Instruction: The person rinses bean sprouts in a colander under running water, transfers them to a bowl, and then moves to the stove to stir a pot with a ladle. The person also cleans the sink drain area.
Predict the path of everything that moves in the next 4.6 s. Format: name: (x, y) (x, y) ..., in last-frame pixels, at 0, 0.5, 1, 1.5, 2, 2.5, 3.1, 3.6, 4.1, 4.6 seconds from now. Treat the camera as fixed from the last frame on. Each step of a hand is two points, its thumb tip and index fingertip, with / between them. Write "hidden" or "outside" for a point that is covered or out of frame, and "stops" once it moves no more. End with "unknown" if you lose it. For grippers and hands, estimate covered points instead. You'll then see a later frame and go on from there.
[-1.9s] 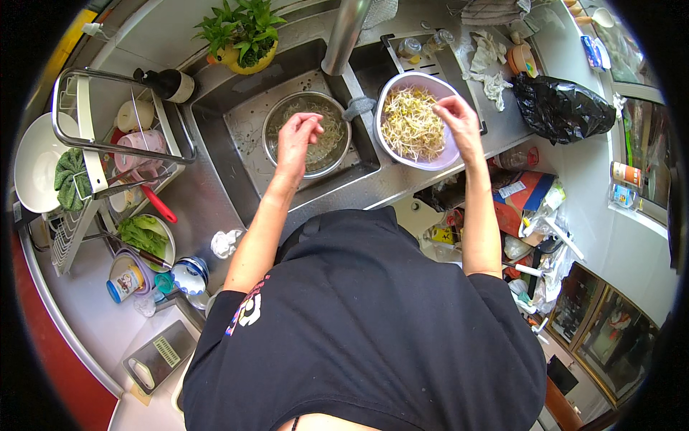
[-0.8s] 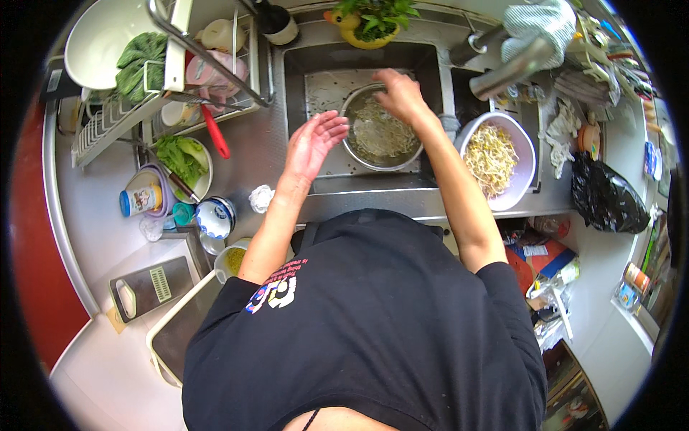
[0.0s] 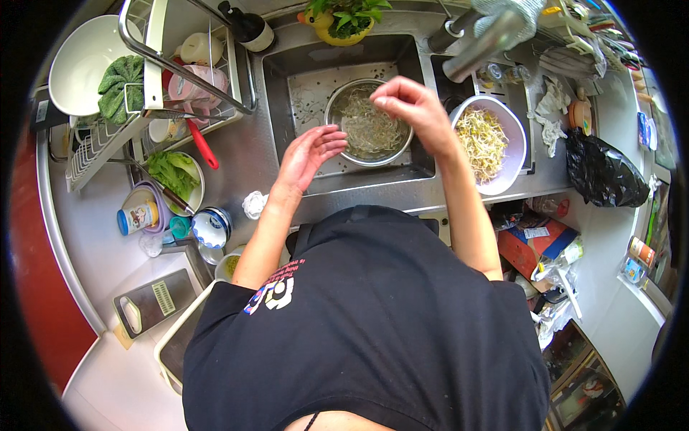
left hand: (317, 127)/(336, 127) (334, 126)/(356, 121) (471, 138)/(474, 127) (463, 140)/(466, 135) (464, 155)/(469, 153) (466, 173)/(470, 172) (448, 164)/(453, 164) (479, 158)/(477, 138) (510, 147)/(507, 148) (489, 163)/(485, 158)
right hand: (377, 97)/(373, 94) (356, 150)/(365, 139) (476, 150)/(481, 149) (498, 133)/(496, 132) (512, 142)/(511, 143) (520, 140)/(519, 138) (534, 135)/(530, 134) (526, 133)/(521, 133) (531, 140)/(524, 138) (495, 164)/(498, 160)

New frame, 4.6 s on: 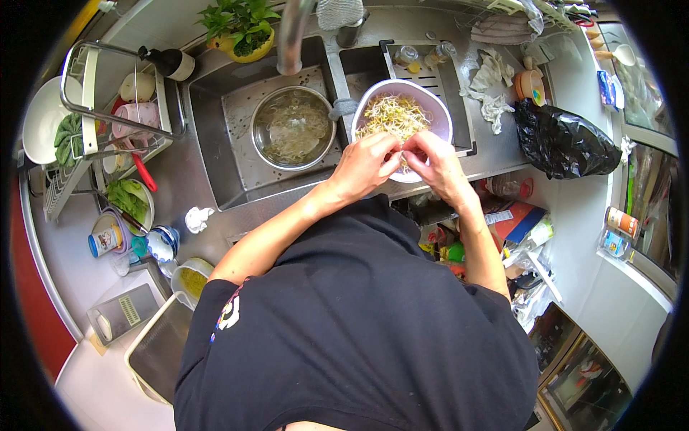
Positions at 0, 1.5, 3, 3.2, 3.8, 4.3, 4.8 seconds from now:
handful of bean sprouts: (294, 131) (294, 131) (294, 131) (294, 131) (304, 148) (300, 137) (280, 134)
left hand: (398, 155)/(394, 149) (427, 150)/(434, 126) (294, 176)/(291, 173) (278, 153)/(276, 144) (293, 126)/(295, 119) (288, 145)/(289, 142) (270, 156)/(272, 144)
right hand: (406, 154)/(410, 149) (448, 144)/(449, 143) (291, 74)/(288, 67) (293, 88)/(290, 87) (308, 120)/(308, 112) (297, 136)/(299, 143) (297, 125)/(285, 128)

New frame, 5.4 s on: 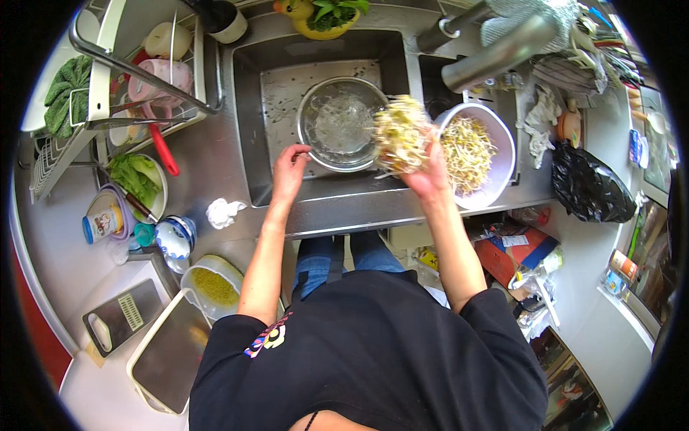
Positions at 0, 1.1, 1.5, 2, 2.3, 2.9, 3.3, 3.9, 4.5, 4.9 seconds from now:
left hand: (301, 152)/(307, 147) (309, 155)/(311, 147) (342, 107)/(345, 98) (322, 122)/(324, 119) (322, 140)/(322, 136) (355, 98)/(352, 102) (363, 99)/(371, 103) (314, 149)/(322, 153) (299, 152)/(307, 155) (348, 144)/(352, 145)
right hand: (435, 127)/(408, 116) (420, 139)/(420, 128) (356, 108)/(353, 97) (324, 127)/(322, 121) (318, 126)/(308, 130) (389, 141)/(381, 145) (464, 179)/(468, 159) (340, 116)/(346, 96) (315, 149)/(319, 158) (383, 133)/(374, 136)

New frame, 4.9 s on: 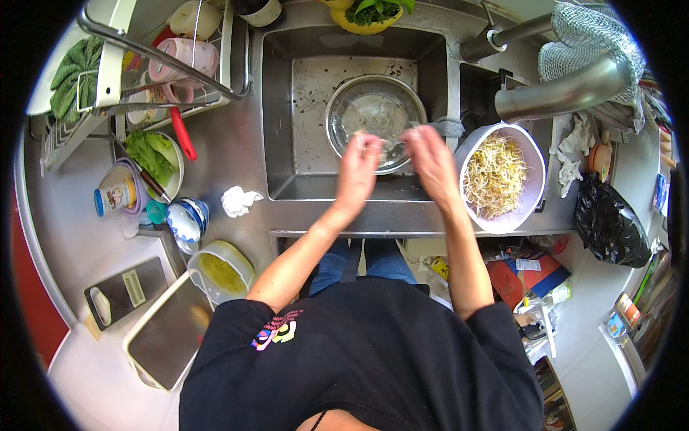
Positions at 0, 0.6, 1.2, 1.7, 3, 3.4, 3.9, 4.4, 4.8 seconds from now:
left hand: (379, 147)/(383, 148) (497, 212)/(503, 202) (354, 144)/(355, 144) (355, 152)/(357, 150) (400, 205)/(404, 197) (309, 190)/(309, 185) (310, 191)/(309, 189) (315, 190)/(313, 182) (311, 188)/(308, 182)
right hand: (416, 140)/(407, 142) (521, 195)/(523, 182) (387, 126)/(385, 121) (373, 160)/(376, 158) (484, 187)/(483, 174) (356, 135)/(361, 124) (357, 143)/(353, 149) (511, 184)/(514, 173) (418, 133)/(419, 118)

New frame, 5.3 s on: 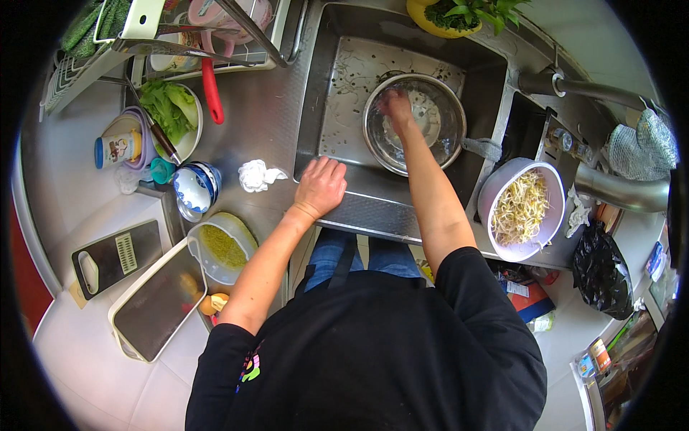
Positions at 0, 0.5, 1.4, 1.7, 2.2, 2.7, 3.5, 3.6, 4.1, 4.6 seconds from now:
left hand: (340, 178)/(340, 172) (351, 151)/(353, 147) (426, 152)/(427, 149) (386, 130)/(390, 125) (361, 102)/(365, 96) (357, 107)/(360, 103) (533, 237)/(555, 229) (519, 241)/(539, 233) (344, 152)/(350, 147) (351, 148)/(356, 142)
right hand: (388, 90)/(384, 91) (404, 154)/(405, 151) (432, 133)/(434, 109) (418, 105)/(419, 98) (402, 106)/(404, 93) (373, 134)/(371, 127) (545, 241)/(556, 226) (535, 242)/(547, 223) (410, 116)/(413, 100) (398, 153)/(398, 151)

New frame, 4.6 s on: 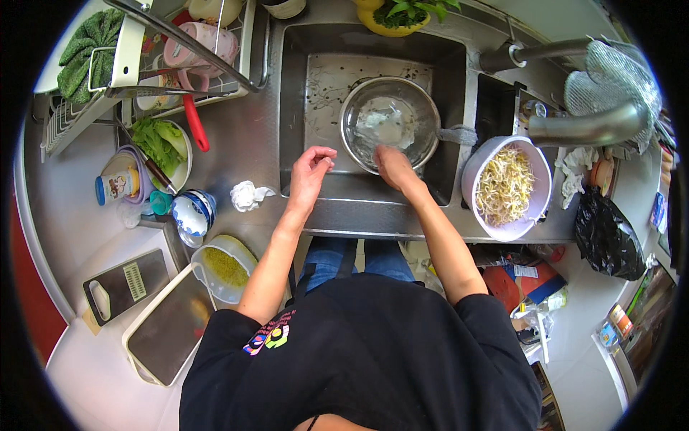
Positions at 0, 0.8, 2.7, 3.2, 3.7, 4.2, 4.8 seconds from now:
left hand: (329, 159)/(333, 152) (513, 221)/(524, 212) (383, 147)/(387, 145) (490, 189)/(497, 178) (465, 193)/(472, 188) (303, 177)/(304, 172) (315, 186)/(312, 185)
right hand: (378, 157)/(378, 155) (545, 212)/(546, 206) (518, 205)/(526, 185) (566, 222)/(560, 199) (581, 241)/(591, 228) (383, 153)/(380, 135) (397, 161)/(395, 160)

